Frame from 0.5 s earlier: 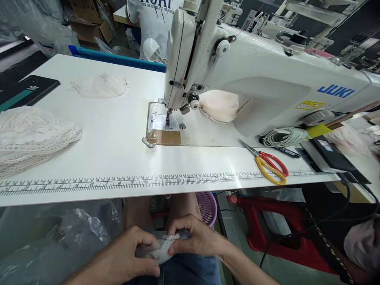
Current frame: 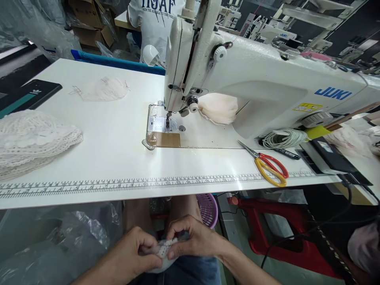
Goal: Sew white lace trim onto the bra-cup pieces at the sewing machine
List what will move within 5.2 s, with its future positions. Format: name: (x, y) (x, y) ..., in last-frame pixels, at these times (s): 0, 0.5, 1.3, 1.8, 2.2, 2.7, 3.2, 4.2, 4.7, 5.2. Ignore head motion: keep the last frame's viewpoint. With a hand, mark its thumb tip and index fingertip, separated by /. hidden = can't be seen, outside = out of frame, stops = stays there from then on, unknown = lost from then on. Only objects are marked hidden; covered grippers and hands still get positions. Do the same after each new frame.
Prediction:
white lace bra-cup piece: (163, 254) (165, 252) (164, 252) (163, 258) (161, 258) (162, 257) (165, 253) (169, 248) (172, 251) (172, 250)
left hand: (159, 260)/(142, 263) (159, 259)/(147, 268) (159, 262)/(144, 267) (155, 269)/(152, 272) (152, 268)/(155, 273) (150, 262)/(155, 270) (142, 271)/(154, 269) (153, 266)/(155, 265) (164, 262)/(158, 265) (172, 256)/(162, 264)
right hand: (166, 265)/(165, 252) (170, 261)/(167, 251) (171, 277)/(168, 255) (172, 261)/(170, 248) (171, 259)/(171, 250) (173, 257)/(171, 245) (175, 247)/(176, 239) (177, 242)/(179, 235) (179, 251)/(178, 240) (176, 262)/(175, 245)

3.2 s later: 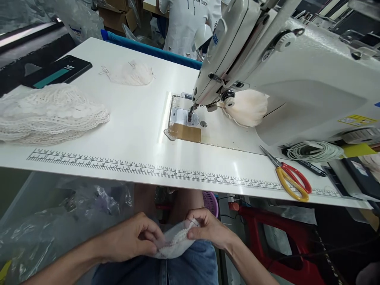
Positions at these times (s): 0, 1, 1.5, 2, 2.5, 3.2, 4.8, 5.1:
white lace bra-cup piece: (175, 241) (180, 237) (182, 240) (183, 239) (180, 236) (181, 231) (204, 216) (208, 215)
left hand: (153, 252)/(163, 253) (165, 250)/(166, 250) (174, 249)/(167, 250) (182, 246)/(172, 250) (175, 242)/(166, 246) (171, 234)/(166, 242) unknown
right hand: (187, 238)/(186, 231) (189, 233)/(189, 227) (191, 242)/(188, 232) (189, 252)/(185, 235) (189, 249)/(186, 237) (197, 250)/(188, 223) (218, 208)/(211, 198) (214, 199)/(208, 196)

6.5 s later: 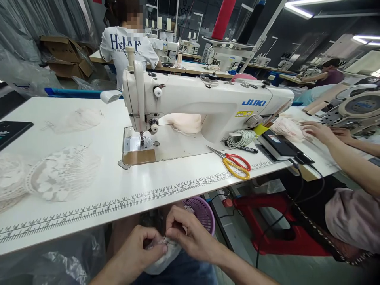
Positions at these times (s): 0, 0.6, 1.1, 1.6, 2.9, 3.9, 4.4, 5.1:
white lace bra-cup piece: (163, 255) (160, 256) (165, 246) (163, 251) (163, 260) (159, 258) (158, 256) (155, 247)
left hand: (167, 245)/(157, 255) (167, 245)/(158, 257) (174, 239)/(165, 254) (169, 237)/(169, 251) (164, 249)/(159, 272) (162, 256)/(154, 265) (156, 264)/(152, 260) (159, 250)/(152, 252)
right hand: (166, 231)/(170, 236) (205, 226)/(201, 233) (169, 238)/(169, 237) (167, 241)/(165, 236) (164, 261)/(170, 258) (165, 239)/(167, 253) (159, 251)/(165, 252) (158, 240)/(161, 241)

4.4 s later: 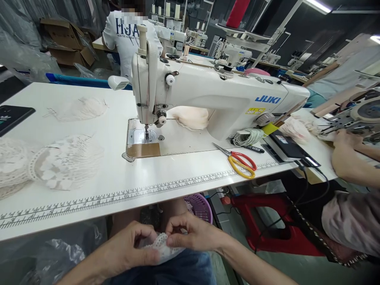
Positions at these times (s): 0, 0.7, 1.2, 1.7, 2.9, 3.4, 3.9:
white lace bra-cup piece: (161, 249) (159, 240) (117, 186) (132, 155) (143, 147) (142, 144) (143, 137)
left hand: (160, 257)/(155, 252) (163, 244)/(156, 245) (134, 163)/(122, 165) (141, 147)/(135, 142) (142, 144)/(152, 140) unknown
right hand: (163, 245)/(169, 245) (162, 233)/(165, 235) (142, 162)/(145, 169) (156, 144)/(147, 144) (155, 143)/(149, 142) (155, 140)/(150, 139) (156, 139)/(151, 139)

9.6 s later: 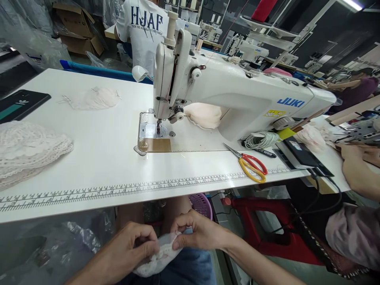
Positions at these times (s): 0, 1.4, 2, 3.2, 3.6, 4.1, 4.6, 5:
left hand: (158, 248)/(155, 261) (147, 266)/(154, 265) (153, 256)/(146, 263) (160, 254)/(146, 257) (158, 256)/(150, 262) (149, 265)/(152, 268) (146, 268)/(148, 269) (159, 264)/(152, 267)
right hand: (170, 252)/(171, 247) (168, 257)/(168, 250) (163, 255)/(164, 244) (161, 261)/(160, 250) (160, 257)/(163, 250) (170, 246)/(177, 240) (169, 251)/(174, 244) (159, 259)/(165, 254)

